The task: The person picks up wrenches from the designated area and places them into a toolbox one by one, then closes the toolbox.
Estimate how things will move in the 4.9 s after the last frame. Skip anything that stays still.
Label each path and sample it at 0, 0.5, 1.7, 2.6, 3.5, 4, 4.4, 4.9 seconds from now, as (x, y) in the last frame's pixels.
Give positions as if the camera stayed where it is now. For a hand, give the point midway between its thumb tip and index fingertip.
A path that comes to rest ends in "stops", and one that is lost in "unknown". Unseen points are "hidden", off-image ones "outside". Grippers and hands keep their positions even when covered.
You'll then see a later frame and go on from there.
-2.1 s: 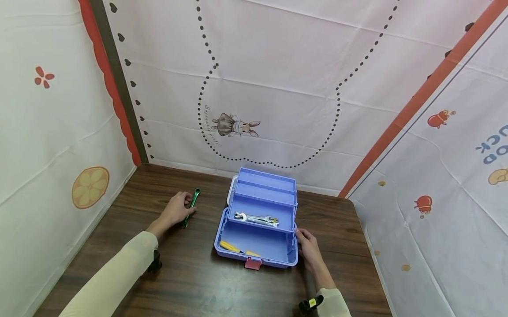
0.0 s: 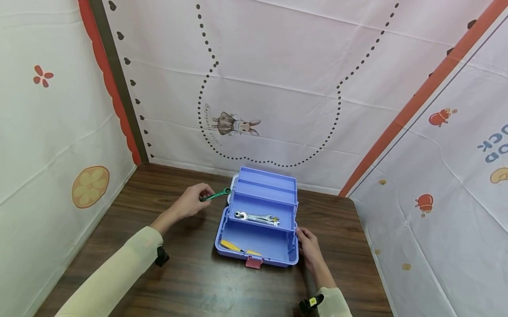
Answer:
green wrench: (213, 196) (222, 197) (252, 204) (259, 214) (258, 217) (264, 219) stops
left hand: (208, 199) (218, 200) (250, 206) (257, 217) (255, 216) (250, 211) (241, 206) (226, 185)

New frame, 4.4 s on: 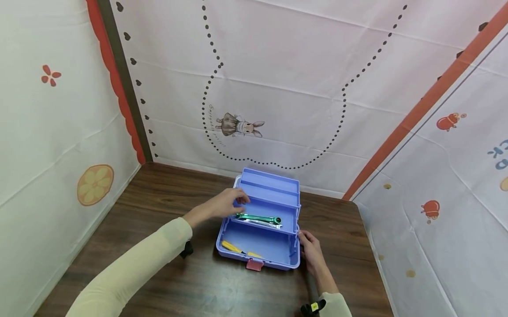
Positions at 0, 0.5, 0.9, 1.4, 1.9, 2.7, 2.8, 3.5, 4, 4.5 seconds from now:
left hand: (243, 207) (228, 186) (219, 183) (226, 193) (228, 197) (229, 192) (229, 191) (229, 186) (230, 187) (228, 205)
right hand: (294, 232) (295, 231) (301, 217) (296, 209) (295, 213) (297, 208) (299, 206) (305, 201) (310, 204) (303, 219)

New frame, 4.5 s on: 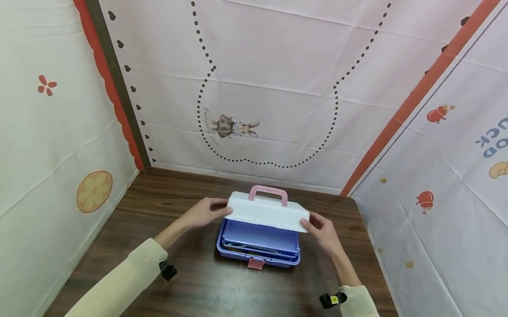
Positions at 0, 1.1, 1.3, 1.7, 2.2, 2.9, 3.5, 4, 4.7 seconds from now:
purple toolbox with white lid: (262, 225) (257, 215) stops
left hand: (226, 206) (223, 212) (223, 212) (219, 203) (223, 196) stops
right hand: (301, 216) (287, 222) (287, 224) (287, 231) (274, 247) (255, 246) (255, 251) (255, 248) (256, 238)

